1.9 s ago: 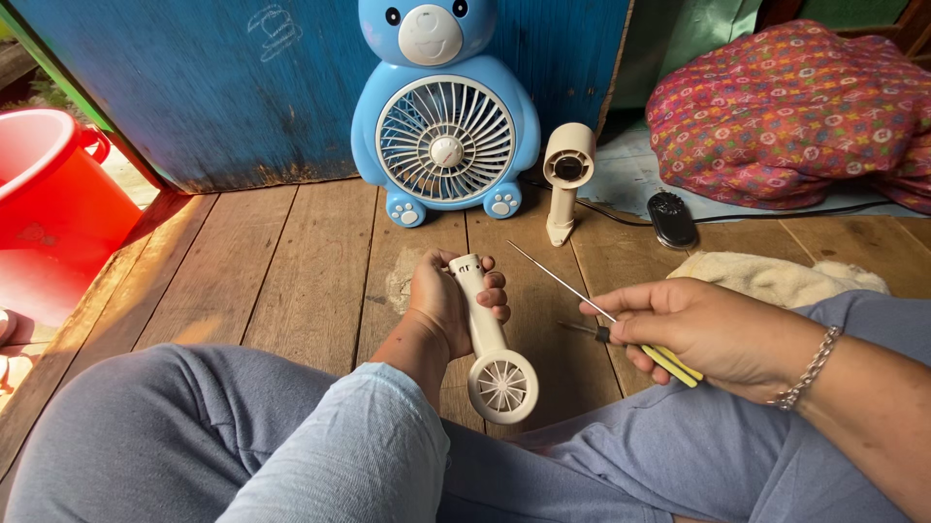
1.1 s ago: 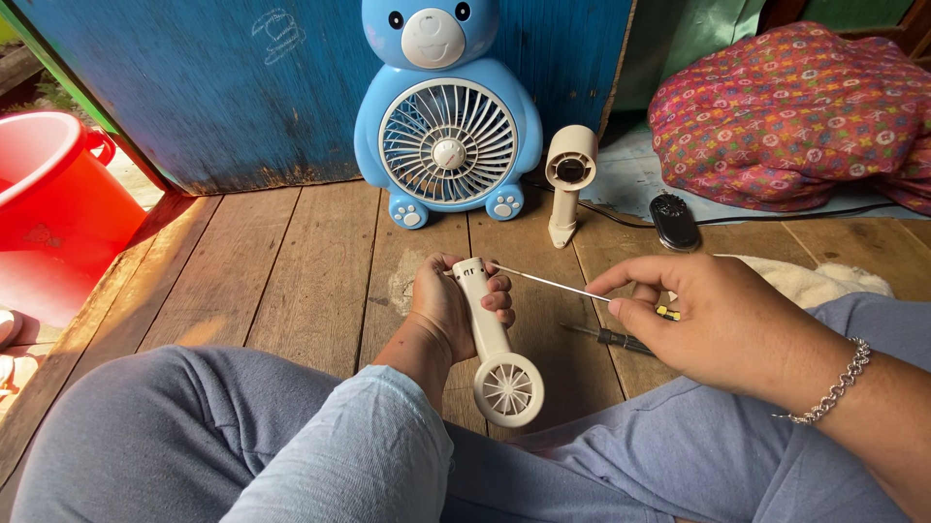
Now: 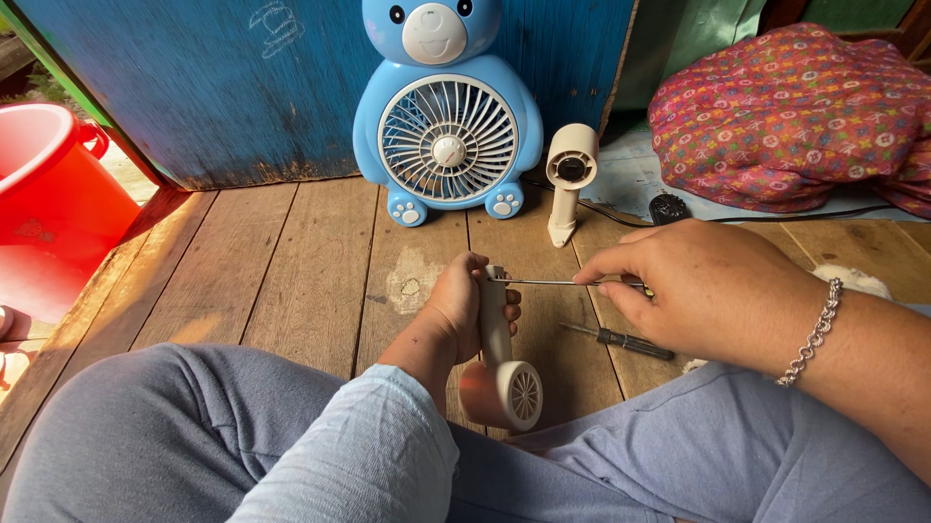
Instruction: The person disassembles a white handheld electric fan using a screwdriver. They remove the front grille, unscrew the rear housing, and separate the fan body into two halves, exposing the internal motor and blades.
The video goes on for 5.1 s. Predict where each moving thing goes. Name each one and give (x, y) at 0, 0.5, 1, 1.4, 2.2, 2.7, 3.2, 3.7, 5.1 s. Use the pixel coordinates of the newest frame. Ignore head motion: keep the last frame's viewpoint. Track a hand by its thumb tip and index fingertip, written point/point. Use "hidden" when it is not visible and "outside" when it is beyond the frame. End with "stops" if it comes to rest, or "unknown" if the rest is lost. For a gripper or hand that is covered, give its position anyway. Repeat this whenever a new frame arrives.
white handheld fan with copper-colored head: (496, 357) (486, 372) (483, 374) (493, 361) (502, 376) (506, 376) (493, 375) (499, 368) (502, 370)
long yellow-handled screwdriver: (599, 283) (598, 301) (616, 334) (632, 311) (632, 314) (649, 323) (654, 319) (645, 312) (646, 304)
left hand: (483, 261)/(504, 275) (491, 276)/(511, 302) (507, 278)/(514, 317) (502, 256)/(523, 288) (510, 272)/(532, 309) (531, 283)/(542, 316) (525, 284)/(532, 314) (512, 273)/(533, 303) (504, 274)/(531, 301)
right hand: (601, 298)/(582, 281) (601, 311)/(580, 302) (605, 340)/(608, 348) (617, 302)/(614, 332) (646, 336)/(632, 320) (653, 322)/(636, 322) (658, 311)/(644, 326) (638, 321)/(636, 326) (634, 293)/(620, 317)

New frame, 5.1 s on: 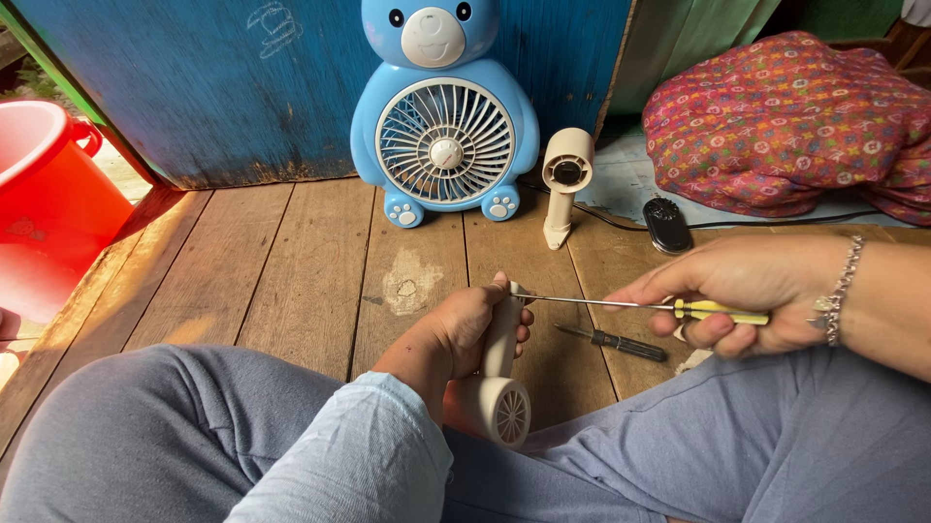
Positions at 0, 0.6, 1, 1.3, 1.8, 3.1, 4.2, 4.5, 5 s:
white handheld fan with copper-colored head: (498, 370) (487, 376) (486, 373) (483, 375) (495, 371) (501, 373) (501, 371) (500, 367) (489, 353)
long yellow-handled screwdriver: (642, 305) (618, 314) (636, 322) (611, 309) (637, 304) (629, 284) (648, 288) (651, 274) (636, 292)
right hand: (629, 293)/(615, 318) (627, 333)/(615, 316) (630, 316)/(616, 342) (645, 332)/(601, 306) (655, 312)/(646, 330) (641, 291)/(613, 285) (672, 304)/(653, 304) (668, 262)/(646, 271) (679, 300)/(649, 308)

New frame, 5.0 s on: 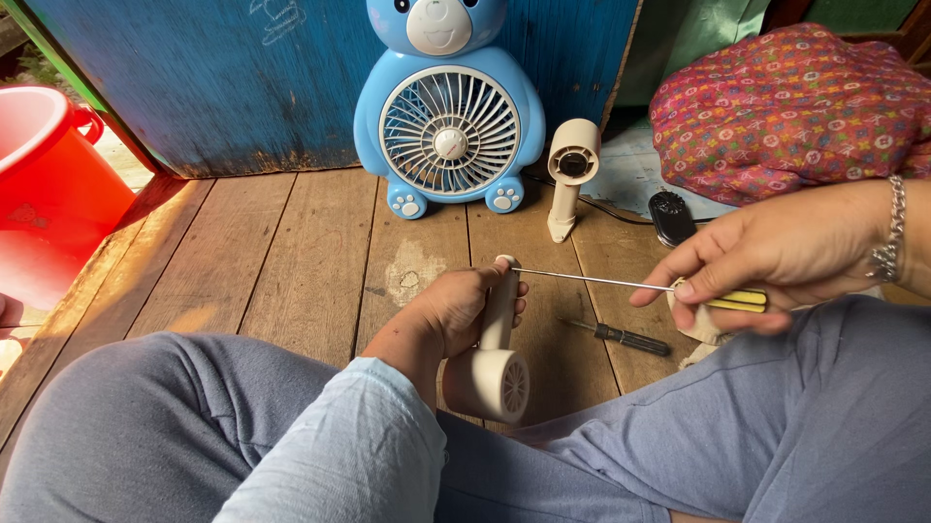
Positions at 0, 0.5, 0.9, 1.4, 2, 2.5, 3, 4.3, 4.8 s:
long yellow-handled screwdriver: (643, 285) (632, 260) (650, 277) (651, 269) (649, 278) (649, 265) (648, 276) (647, 280) (640, 285)
left hand: (502, 261)/(520, 279) (511, 272)/(526, 300) (507, 269)/(527, 291) (511, 273)/(530, 292) (511, 267)/(529, 295) (512, 269)/(530, 297) (510, 267)/(528, 295) (511, 268)/(525, 296) (511, 267)/(518, 295)
right hand: (687, 293)/(656, 301) (668, 272)/(640, 259) (677, 287)/(666, 282) (657, 264)/(679, 289) (668, 288)/(650, 278) (666, 254)/(683, 282) (656, 302)/(665, 276) (662, 307)/(642, 269) (653, 305)/(631, 284)

